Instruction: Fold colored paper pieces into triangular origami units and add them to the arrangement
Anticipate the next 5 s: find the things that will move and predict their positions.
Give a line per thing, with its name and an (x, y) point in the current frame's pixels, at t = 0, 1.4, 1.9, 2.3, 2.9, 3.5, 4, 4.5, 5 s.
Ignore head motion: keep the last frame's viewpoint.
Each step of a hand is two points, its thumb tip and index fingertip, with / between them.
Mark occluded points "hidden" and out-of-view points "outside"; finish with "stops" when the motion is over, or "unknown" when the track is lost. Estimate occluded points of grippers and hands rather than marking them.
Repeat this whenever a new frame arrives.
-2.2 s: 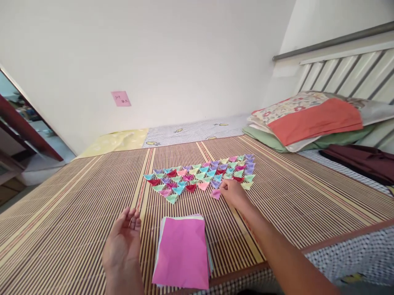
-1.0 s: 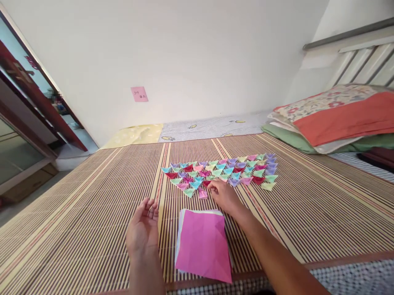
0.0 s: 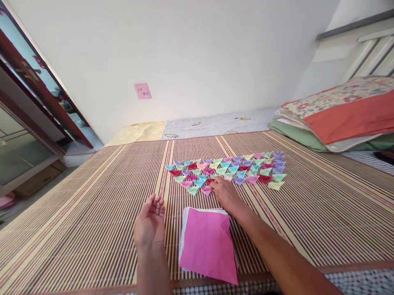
magenta paper sheet: (208, 243) (208, 243) (208, 243) (205, 237) (205, 237) (206, 229) (196, 189) (181, 179) (175, 181)
left hand: (152, 199)/(154, 195) (151, 199)/(153, 195) (149, 200)/(150, 196) (147, 202)/(149, 197) (147, 201)/(148, 197) (148, 201)/(149, 196) (175, 193)/(178, 191) (164, 192)/(163, 192) (164, 191)/(160, 192)
right hand: (208, 190)/(208, 184) (219, 175)/(213, 169) (213, 214)/(216, 219) (210, 269)/(200, 251) (210, 272)/(200, 250) (220, 248)/(209, 250) (211, 182)/(207, 181) (199, 178)/(199, 183) (195, 177)/(196, 182)

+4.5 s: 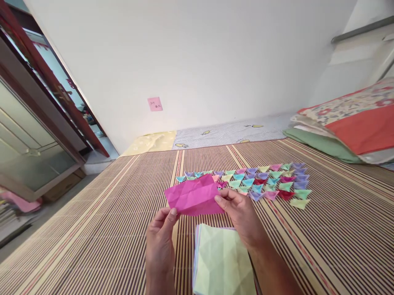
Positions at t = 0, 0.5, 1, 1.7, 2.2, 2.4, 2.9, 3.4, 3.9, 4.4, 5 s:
magenta paper sheet: (195, 196) (189, 198) (201, 197) (200, 204) (204, 205) (200, 209) (191, 209) (194, 208) (204, 203) (197, 205) (178, 209)
left hand: (177, 210)/(176, 209) (178, 209)/(173, 210) (192, 207)/(185, 201) (187, 206)/(180, 207) (193, 209)/(184, 201) (204, 209)/(195, 202) (192, 208)/(190, 198) (191, 209)/(189, 203) (185, 209)/(184, 205) (199, 206)/(196, 208) (172, 209)/(170, 201)
right hand: (214, 196)/(213, 201) (210, 194)/(210, 199) (222, 190)/(230, 196) (220, 193)/(224, 188) (223, 192)/(221, 200) (217, 195)/(218, 204) (207, 202)/(212, 214) (212, 198)/(216, 209) (222, 193)/(222, 201) (217, 194)/(217, 202) (219, 198)/(214, 192)

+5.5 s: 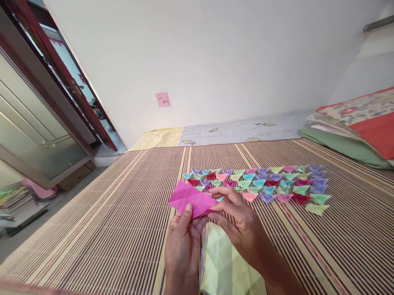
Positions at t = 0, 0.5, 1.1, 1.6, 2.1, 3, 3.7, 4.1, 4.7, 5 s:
magenta paper sheet: (193, 201) (200, 202) (200, 201) (197, 202) (197, 202) (216, 200) (208, 215) (202, 206) (207, 207) (209, 206)
left hand: (196, 203)/(195, 206) (205, 203)/(205, 200) (206, 204)/(201, 203) (199, 207)/(194, 197) (205, 205)/(198, 198) (204, 208)/(216, 208) (199, 206)/(194, 202) (202, 205)/(196, 203) (212, 206)/(208, 196) (213, 206)/(210, 195)
right hand: (211, 212)/(207, 217) (219, 201)/(225, 214) (220, 199)/(229, 212) (210, 206)/(219, 215) (223, 199)/(221, 196) (226, 199)/(226, 207) (212, 222)/(205, 221) (211, 209)/(215, 216) (219, 200)/(224, 212) (222, 201)/(228, 216)

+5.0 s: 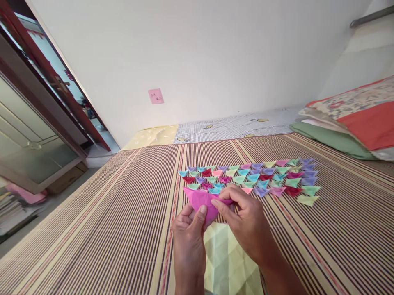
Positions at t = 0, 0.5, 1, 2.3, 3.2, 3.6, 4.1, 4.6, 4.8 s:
magenta paper sheet: (204, 204) (201, 203) (216, 205) (213, 208) (210, 220) (213, 222) (211, 223) (207, 212) (210, 209)
left hand: (208, 204)/(205, 192) (204, 203)/(196, 196) (222, 209)/(216, 202) (205, 205)/(204, 214) (205, 206)/(202, 210) (201, 204)/(203, 208) (202, 204)/(205, 205) (197, 202)/(198, 203) (211, 206)/(209, 202)
right hand: (217, 198)/(223, 212) (223, 193)/(226, 192) (218, 199)/(219, 211) (214, 206)/(210, 202) (211, 205)/(198, 206) (212, 206)/(202, 207) (208, 206)/(198, 211) (208, 199)/(209, 207) (212, 196)/(216, 207)

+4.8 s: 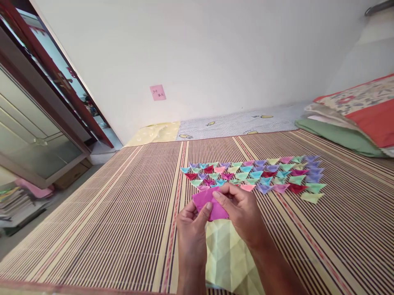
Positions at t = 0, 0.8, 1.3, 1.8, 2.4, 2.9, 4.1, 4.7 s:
magenta paper sheet: (212, 204) (218, 215) (222, 204) (216, 222) (204, 210) (201, 213) (207, 225) (210, 226)
left hand: (213, 201)/(211, 197) (222, 208)/(217, 217) (222, 209)/(218, 209) (217, 210)/(215, 203) (198, 203)/(200, 197) (193, 199)/(200, 200) (208, 212)/(205, 224) (214, 218)/(207, 232)
right hand: (214, 191)/(218, 202) (219, 190)/(224, 206) (224, 183)/(226, 196) (211, 194)/(217, 207) (216, 190)/(214, 199) (212, 205)/(204, 203) (212, 205)/(218, 214) (213, 207)/(221, 218)

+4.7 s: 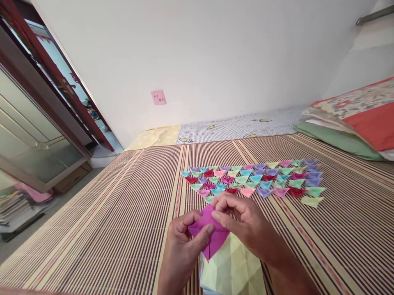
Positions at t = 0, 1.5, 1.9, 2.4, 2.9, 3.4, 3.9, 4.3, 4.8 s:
magenta paper sheet: (210, 231) (210, 228) (220, 223) (203, 223) (206, 224) (211, 232) (212, 227) (216, 202) (201, 198)
left hand: (214, 222)/(208, 237) (213, 212)/(199, 193) (204, 214)/(206, 213) (203, 213)/(203, 214) (205, 211)/(204, 216) (216, 217)/(210, 232) (211, 216)/(215, 224) (195, 211)/(197, 201) (200, 206)/(195, 211)
right hand: (214, 212)/(222, 223) (209, 206)/(212, 220) (216, 201)/(220, 214) (199, 216)/(213, 223) (209, 208)/(218, 221) (205, 212)/(211, 221) (215, 207)/(223, 220) (225, 190)/(229, 202) (206, 210)/(209, 216)

